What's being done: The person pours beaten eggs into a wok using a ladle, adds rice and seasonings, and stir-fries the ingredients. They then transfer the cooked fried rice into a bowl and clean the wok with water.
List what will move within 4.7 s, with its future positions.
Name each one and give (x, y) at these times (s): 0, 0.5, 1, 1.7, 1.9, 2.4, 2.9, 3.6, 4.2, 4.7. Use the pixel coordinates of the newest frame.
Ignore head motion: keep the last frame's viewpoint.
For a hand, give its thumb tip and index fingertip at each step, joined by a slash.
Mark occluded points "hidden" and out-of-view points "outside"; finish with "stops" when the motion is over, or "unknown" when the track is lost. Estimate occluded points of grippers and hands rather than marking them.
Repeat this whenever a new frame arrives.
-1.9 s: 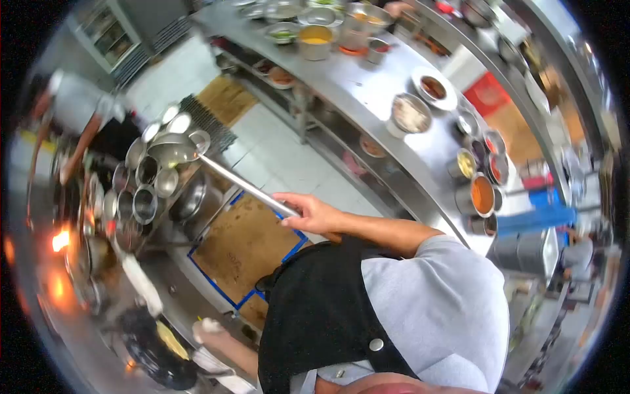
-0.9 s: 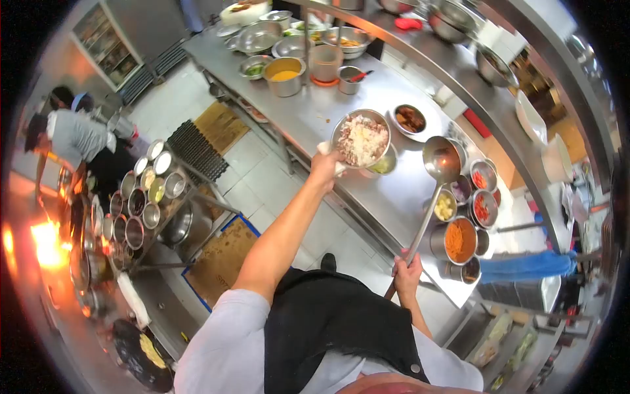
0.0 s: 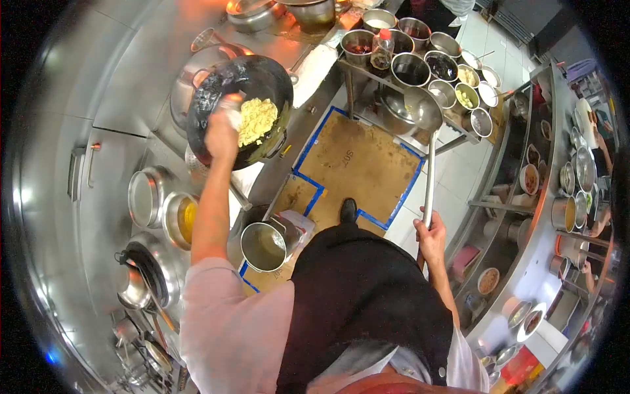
long steel ladle with wooden handle: (430, 172) (475, 228) (515, 316) (489, 237) (412, 170) (270, 106) (305, 111) (236, 172) (215, 193) (254, 134)
small white cloth: (232, 115) (233, 102) (497, 314) (370, 238) (325, 245) (279, 224) (311, 173) (248, 207) (222, 226) (266, 142)
wide steel bowl: (209, 113) (284, 92) (513, 351) (510, 356) hidden hidden hidden hidden hidden hidden
sauce bottle with red cap: (382, 51) (382, 51) (382, 51) (382, 51) (382, 51) (382, 51) (382, 51) (308, 32) (261, 94) (289, 84)
left hand: (226, 126)/(221, 116) (265, 115)/(247, 101) (500, 319)/(503, 313) (379, 246)/(377, 240) (337, 244)/(335, 239) (290, 228)/(288, 223) (296, 168)/(306, 156) (255, 202)/(252, 191) (226, 224)/(226, 214) (264, 137)/(271, 133)
right hand: (419, 222)/(422, 212) (458, 270)/(463, 262) (487, 346)/(493, 341) (481, 285)/(485, 271) (436, 231)/(440, 196) (306, 127)/(292, 105) (388, 55)/(403, 38) (320, 44)/(310, 18) (273, 92)/(264, 82) (303, 80)/(294, 70)

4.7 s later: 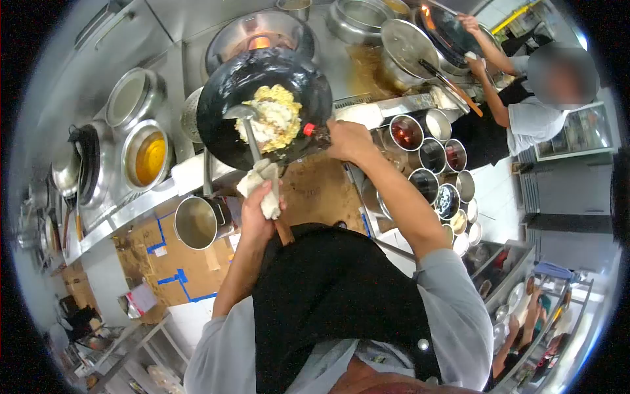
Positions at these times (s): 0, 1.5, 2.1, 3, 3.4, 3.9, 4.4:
long steel ladle with wooden handle: (257, 158) (295, 172) (286, 160) (240, 19) (251, 11) (274, 8) (255, 14)
small white cloth: (262, 187) (301, 234) (270, 198) (233, 84) stops
black wok: (264, 108) (264, 108) (264, 108) (237, 43) (247, 46) stops
sauce bottle with red cap: (320, 135) (419, 158) (419, 158) hidden hidden hidden hidden
left hand: (265, 185)/(272, 179) (306, 225)/(306, 219) (252, 190)/(271, 190) (237, 78)/(241, 81) (239, 81)/(241, 84) (234, 75)/(236, 80) (235, 76)/(237, 81)
right hand: (334, 146)/(335, 129) (423, 175)/(442, 158) (322, 202)/(314, 168) outside outside outside outside

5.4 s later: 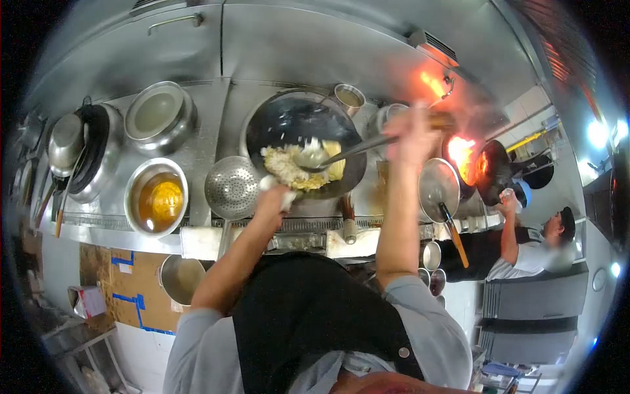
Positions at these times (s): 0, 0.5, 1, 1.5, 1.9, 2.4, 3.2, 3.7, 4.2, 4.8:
long steel ladle with wooden handle: (369, 145) (345, 155) (332, 136) (350, 135) (353, 140) (331, 136) (325, 147) (356, 147) (338, 147) (376, 133)
small white cloth: (278, 190) (280, 187) (277, 188) (277, 197) (274, 178) (276, 178) (279, 179) (277, 186) (278, 188) (264, 219)
black wok: (306, 146) (306, 147) (303, 141) (307, 144) (305, 136) (304, 136) (306, 135) (306, 146) (304, 144) (298, 156)
left hand: (285, 195)/(285, 195) (288, 191)/(288, 190) (286, 191)/(286, 190) (286, 198)/(284, 194) (282, 179)/(282, 181) (284, 174)/(283, 180) (286, 176)/(286, 179) (284, 195)/(281, 190) (286, 191)/(287, 190) (276, 213)/(275, 208)
right hand: (417, 101)/(406, 121) (397, 106)/(386, 127) (372, 100)/(363, 120) (386, 105)/(377, 122) (371, 115)/(368, 133) (348, 115)/(348, 131) (341, 125)/(343, 140) (402, 95)/(395, 114) (378, 105)/(373, 119) (426, 90)/(413, 109)

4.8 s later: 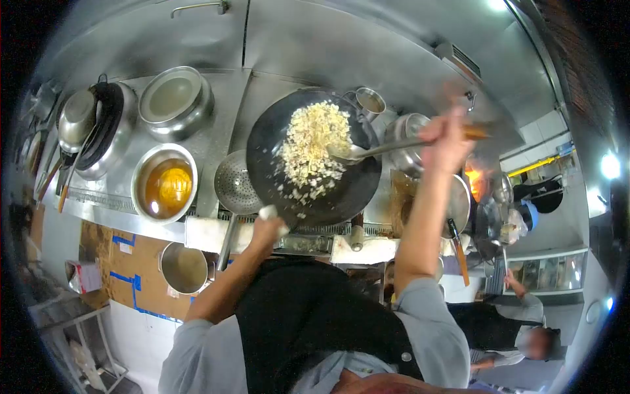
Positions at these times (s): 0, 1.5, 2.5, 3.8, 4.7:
long steel ladle with wooden handle: (399, 146) (368, 138) (337, 143) (383, 154) (349, 122)
small white cloth: (273, 218) (293, 179) (293, 179) (282, 196) (291, 178)
black wok: (314, 158) (322, 138) (321, 138) (316, 150) (322, 137)
left hand: (285, 214)/(285, 208) (298, 177)/(297, 176) (301, 177)/(298, 177) (289, 198)/(289, 194) (301, 175)/(297, 176)
right hand: (455, 110)/(439, 128) (393, 116)/(387, 130) (368, 128)/(362, 142) (437, 139)/(424, 152) (379, 116)/(372, 129)

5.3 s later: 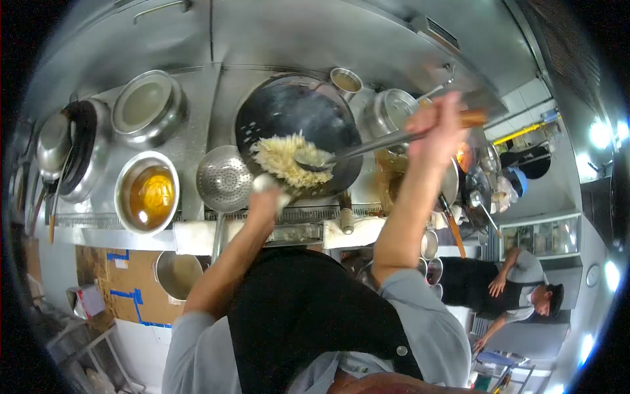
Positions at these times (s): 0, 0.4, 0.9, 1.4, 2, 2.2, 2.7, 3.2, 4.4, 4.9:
long steel ladle with wooden handle: (384, 142) (383, 155) (335, 206) (351, 296) (351, 290) (333, 276) (326, 295) (333, 264) (373, 287) (408, 287)
small white cloth: (270, 189) (265, 197) (262, 244) (279, 310) (281, 385) outside outside outside outside (291, 245)
black wok: (298, 137) (294, 141) (289, 175) (294, 220) stops
small steel bowl: hidden hidden hidden hidden outside outside outside outside (156, 361) (298, 257)
left hand: (278, 194)/(279, 194) (273, 199)/(274, 198) (271, 248)/(270, 242) (281, 304)/(277, 299) (284, 383)/(278, 379) outside outside outside outside/(154, 387) (284, 252)/(277, 240)
right hand: (452, 90)/(434, 100) (449, 117)/(434, 127) (381, 194)/(375, 202) (369, 281)/(366, 285) (393, 268)/(385, 270) (359, 253)/(360, 251) (365, 297)/(368, 277) (352, 244)/(355, 236) (393, 269)/(390, 271) (416, 278)/(409, 282)

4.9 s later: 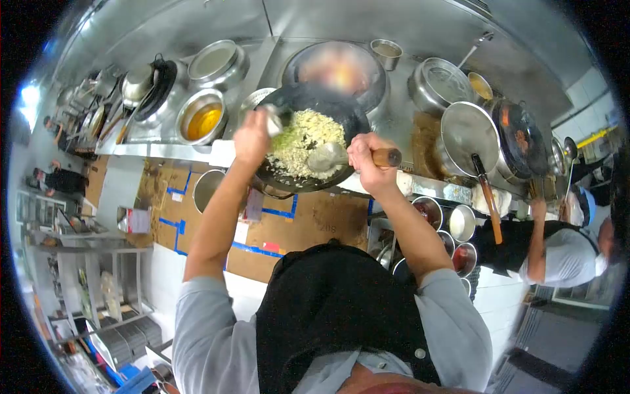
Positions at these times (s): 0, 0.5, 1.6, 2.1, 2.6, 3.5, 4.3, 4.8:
long steel ladle with wooden handle: (349, 158) (321, 154) (289, 155) (301, 143) (290, 120) (293, 51) (303, 53) (291, 43)
small white cloth: (269, 122) (197, 208) (241, 381) (238, 253) (269, 193) (282, 112) (282, 102) (288, 102)
black wok: (308, 138) (308, 138) (308, 138) (308, 138) (300, 138) (318, 77) stops
small steel bowl: (264, 123) (216, 199) outside hidden hidden hidden hidden hidden
left hand: (262, 128)/(255, 112) (207, 212)/(193, 207) (239, 378)/(239, 378) (237, 248)/(242, 244) (269, 183)/(275, 189) (286, 113)/(287, 112) (287, 101)/(288, 104) (292, 100)/(294, 101)
right hand: (356, 144)/(353, 154) (345, 127)/(343, 135) (297, 113)/(301, 118) (319, 126)/(317, 133) (312, 114)/(310, 128) (319, 15)/(316, 25) (322, 39)/(320, 46) (311, 28)/(309, 35)

